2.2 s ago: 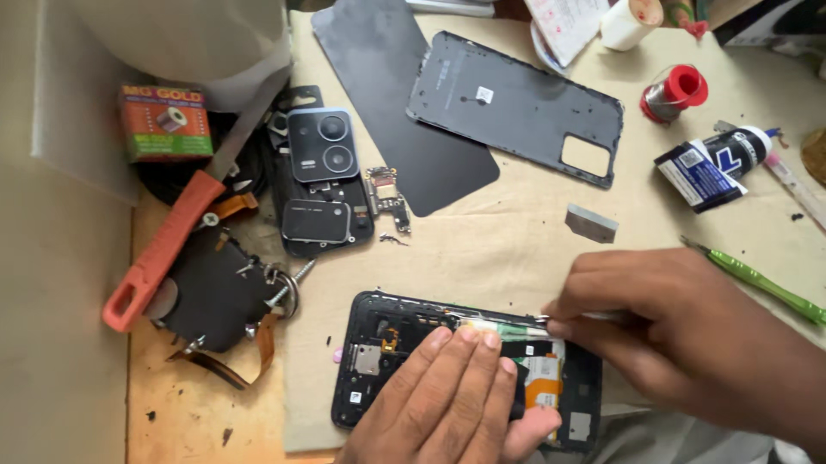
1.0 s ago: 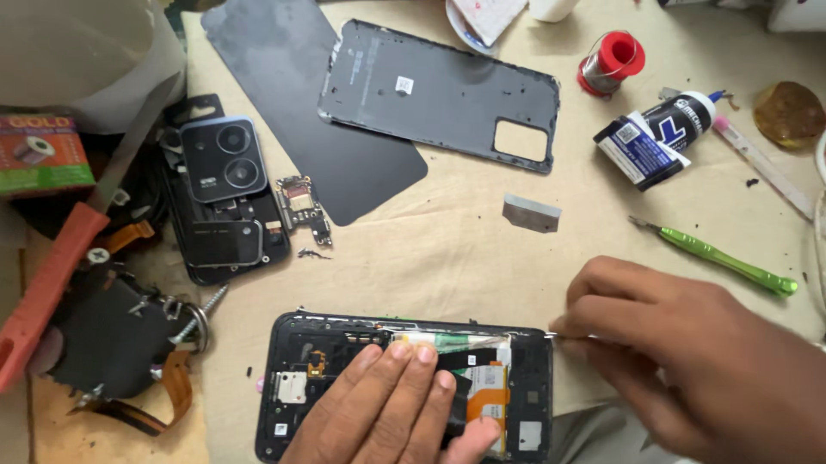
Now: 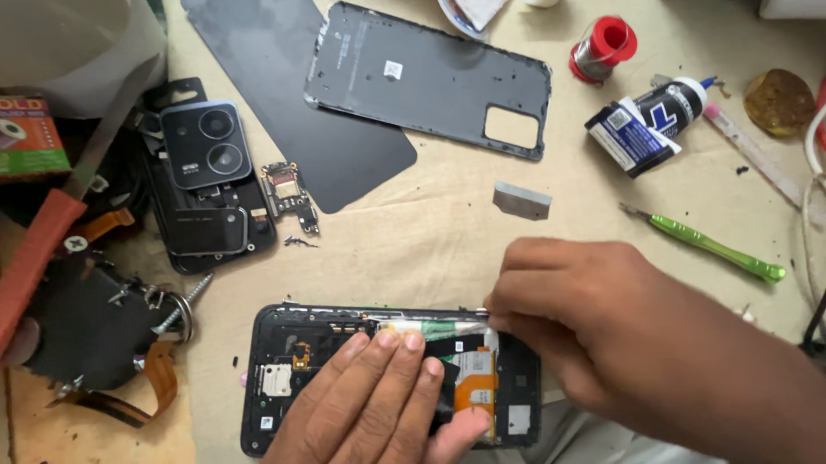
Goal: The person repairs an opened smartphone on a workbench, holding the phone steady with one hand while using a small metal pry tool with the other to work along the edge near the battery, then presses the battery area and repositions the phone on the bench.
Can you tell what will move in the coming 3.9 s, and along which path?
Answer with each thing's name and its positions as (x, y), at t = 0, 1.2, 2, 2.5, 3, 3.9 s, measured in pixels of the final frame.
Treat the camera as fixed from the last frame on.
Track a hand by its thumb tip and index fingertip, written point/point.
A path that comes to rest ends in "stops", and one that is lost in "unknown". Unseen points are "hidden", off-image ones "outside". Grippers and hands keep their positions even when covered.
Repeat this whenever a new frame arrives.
metal tweezers (pry tool): (488, 312) (528, 329) (518, 330) (509, 329) (517, 322) (520, 315)
left hand: (477, 418)/(427, 364) (482, 429)/(435, 378) (474, 426)/(434, 381) (476, 422)/(436, 378) (477, 409)/(441, 371) (490, 418)/(441, 366)
right hand: (521, 339)/(511, 324) (630, 368)/(531, 315) (614, 379)/(522, 318) (578, 377)/(504, 306) (602, 356)/(519, 308) (526, 342)/(512, 314)

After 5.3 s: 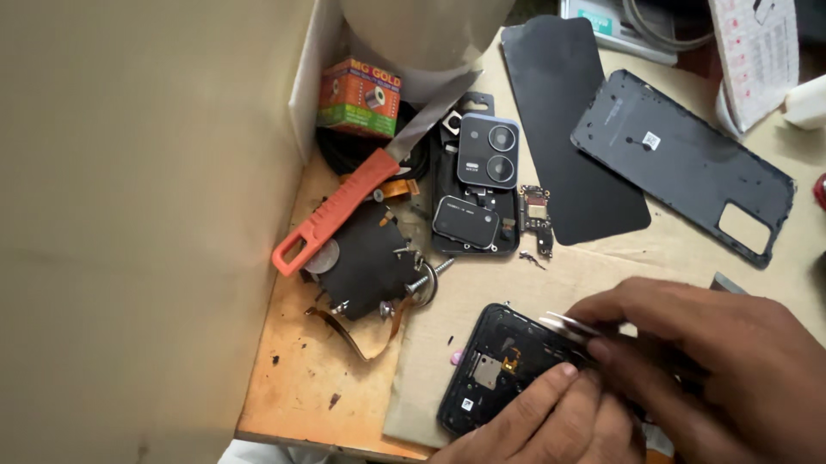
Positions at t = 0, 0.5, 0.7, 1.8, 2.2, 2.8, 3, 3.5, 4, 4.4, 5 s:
opened black smartphone: (542, 391) (539, 395) (539, 395) (553, 393) (553, 349) (554, 296) (555, 279) (548, 278) (559, 296) (594, 285) (601, 265)
metal tweezers (pry tool): (583, 331) (572, 345) (571, 344) (516, 303) hidden hidden hidden hidden hidden hidden hidden
intact dark gray smartphone: hidden hidden hidden hidden hidden hidden hidden hidden hidden (364, 399) (467, 309)
left hand: (604, 397)/(612, 399) (597, 405)/(614, 394) (589, 411)/(610, 395) (598, 424)/(612, 407) unknown
right hand: (600, 353)/(576, 322) (587, 368)/(569, 339) (585, 372)/(567, 340) (530, 316)/(519, 300) (534, 336)/(518, 317) (499, 226)/(482, 216) (551, 226)/(545, 207) (582, 320)/(609, 267) (576, 343)/(631, 290) (593, 332)/(659, 269) (709, 265)/(711, 229)

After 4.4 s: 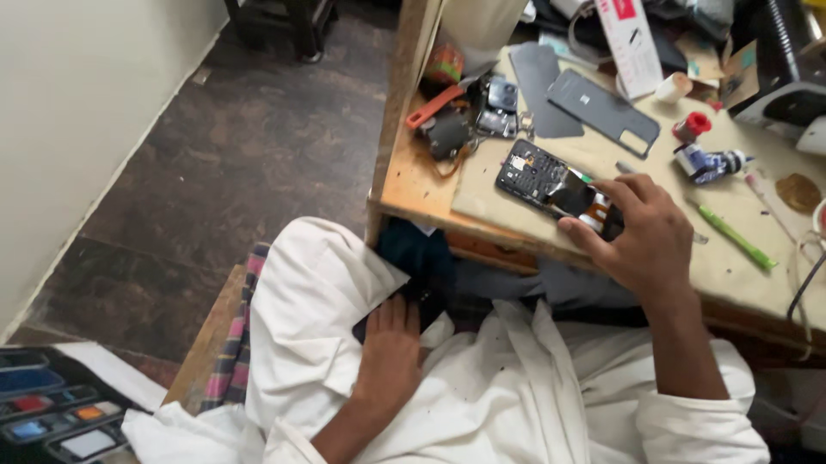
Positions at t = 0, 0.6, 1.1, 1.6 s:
intact dark gray smartphone: (403, 309) (483, 225) (567, 137) (572, 150)
left hand: (422, 351)/(408, 306) (423, 267)/(427, 244) (555, 166)/(566, 152) (578, 189)/(566, 155)
right hand: (561, 226)/(598, 187) (626, 185)/(628, 167) (668, 154)/(667, 158) (670, 143)/(655, 154)

